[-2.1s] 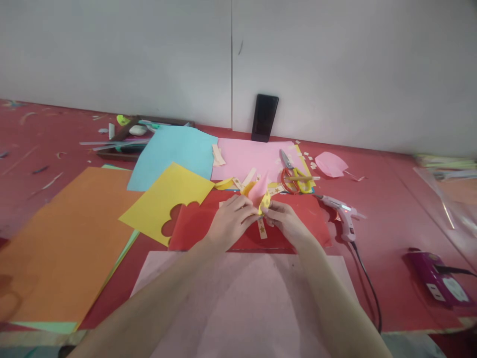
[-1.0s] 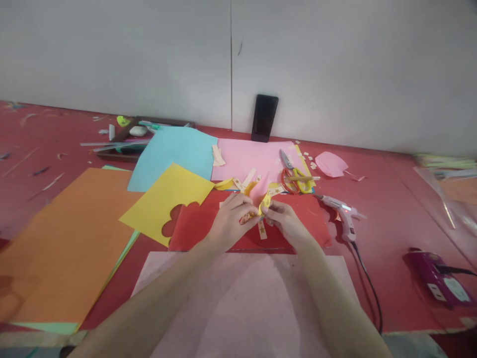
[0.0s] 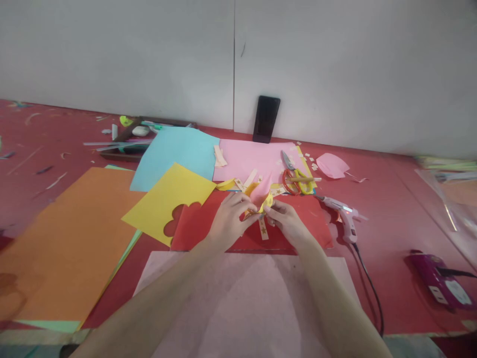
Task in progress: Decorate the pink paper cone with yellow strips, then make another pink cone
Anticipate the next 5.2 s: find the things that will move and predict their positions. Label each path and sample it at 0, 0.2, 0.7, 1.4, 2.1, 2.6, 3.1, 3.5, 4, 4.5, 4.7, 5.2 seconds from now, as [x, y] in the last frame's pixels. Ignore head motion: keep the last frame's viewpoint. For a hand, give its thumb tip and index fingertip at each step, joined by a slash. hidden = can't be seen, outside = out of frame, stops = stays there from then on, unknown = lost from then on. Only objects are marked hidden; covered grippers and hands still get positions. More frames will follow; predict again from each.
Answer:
right hand: [266, 209]/[265, 213] [265, 209]/[265, 213] [266, 209]/[265, 213] [266, 210]/[266, 212] [266, 209]/[268, 215] [266, 209]/[269, 217] [266, 208]/[270, 216] [266, 208]/[268, 213] [265, 208]/[266, 214] [269, 202]/[275, 207] stops

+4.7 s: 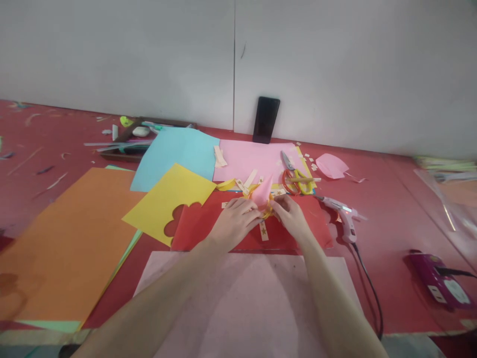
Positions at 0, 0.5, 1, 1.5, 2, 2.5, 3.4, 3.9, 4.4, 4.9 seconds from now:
left hand: [262, 220]/[258, 219] [257, 217]/[264, 215] [262, 219]/[260, 217] [257, 211]/[254, 199] [258, 222]/[255, 186] [256, 216]/[251, 181] [254, 215]/[254, 187] [254, 214]/[253, 185] [257, 218]/[256, 186] [257, 221]/[256, 184]
right hand: [272, 202]/[274, 205] [271, 203]/[276, 208] [272, 204]/[274, 208] [271, 202]/[274, 208] [262, 217]/[269, 193] [262, 213]/[267, 198] [259, 214]/[266, 198] [260, 213]/[266, 200] [260, 216]/[266, 197] [260, 219]/[266, 197]

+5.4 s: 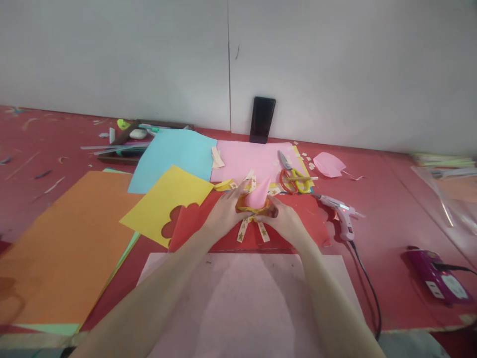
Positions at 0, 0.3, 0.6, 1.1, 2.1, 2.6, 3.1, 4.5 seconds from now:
pink hot glue gun: [341, 211] [341, 211] [341, 211] [341, 211] [341, 211] [341, 211] [342, 210] [295, 209]
left hand: [253, 212]/[248, 181] [256, 218]/[252, 185] [252, 216]/[251, 183] [250, 220]/[250, 186] [252, 221]/[248, 187] [257, 216]/[249, 186] [253, 219]/[251, 186] [255, 216]/[253, 215]
right hand: [257, 217]/[265, 198] [257, 212]/[264, 199] [257, 213]/[263, 200] [277, 202]/[275, 193] [272, 204]/[265, 193] [283, 200]/[276, 189] [338, 214]/[343, 216] [294, 223]/[303, 216]

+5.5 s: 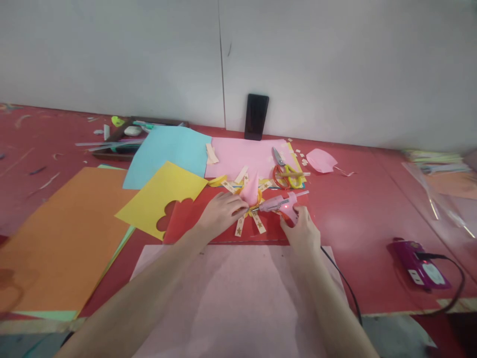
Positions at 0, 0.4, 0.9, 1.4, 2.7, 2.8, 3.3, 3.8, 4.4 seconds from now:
pink hot glue gun: [285, 204] [285, 204] [287, 204] [289, 203] [298, 202] stops
right hand: [283, 218]/[292, 210] [284, 218]/[291, 210] [285, 217]/[293, 210] [287, 216]/[296, 210] [292, 215]/[304, 210] stops

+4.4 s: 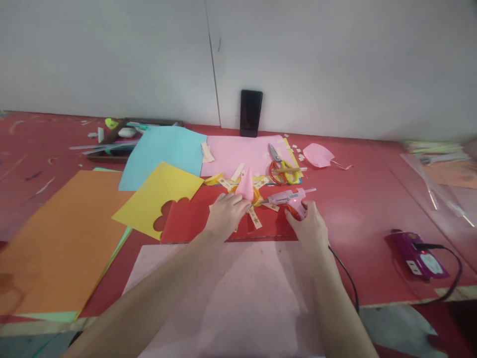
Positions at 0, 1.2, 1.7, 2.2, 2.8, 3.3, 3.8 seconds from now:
pink hot glue gun: [293, 198] [301, 195] [290, 196] [289, 196] [282, 201] stops
left hand: [250, 205]/[247, 208] [246, 175]/[241, 179] [243, 176]/[240, 171] [236, 199]/[236, 198] [238, 207]/[237, 209] stops
right hand: [289, 212]/[300, 205] [294, 207]/[306, 202] [286, 209]/[297, 201] [286, 208]/[294, 202] [278, 214]/[288, 205] stops

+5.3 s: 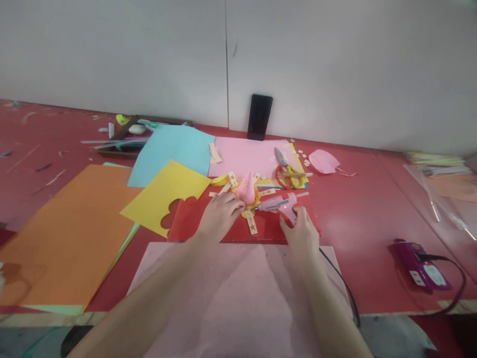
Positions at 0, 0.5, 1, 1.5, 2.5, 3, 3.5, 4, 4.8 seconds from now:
pink hot glue gun: [286, 204] [287, 204] [288, 204] [289, 204] [292, 204] [292, 204] [302, 199] stops
left hand: [243, 206]/[242, 210] [244, 207]/[243, 209] [244, 208]/[243, 211] [252, 209]/[250, 210] [251, 206]/[249, 210] [250, 206]/[249, 207] [236, 179]/[242, 169] [252, 169]/[253, 171] [256, 178]/[250, 176]
right hand: [283, 217]/[290, 211] [285, 216]/[292, 211] [285, 215]/[294, 210] [283, 217]/[294, 210] [286, 215]/[297, 210] [286, 215]/[298, 210] [292, 210]/[306, 209] stops

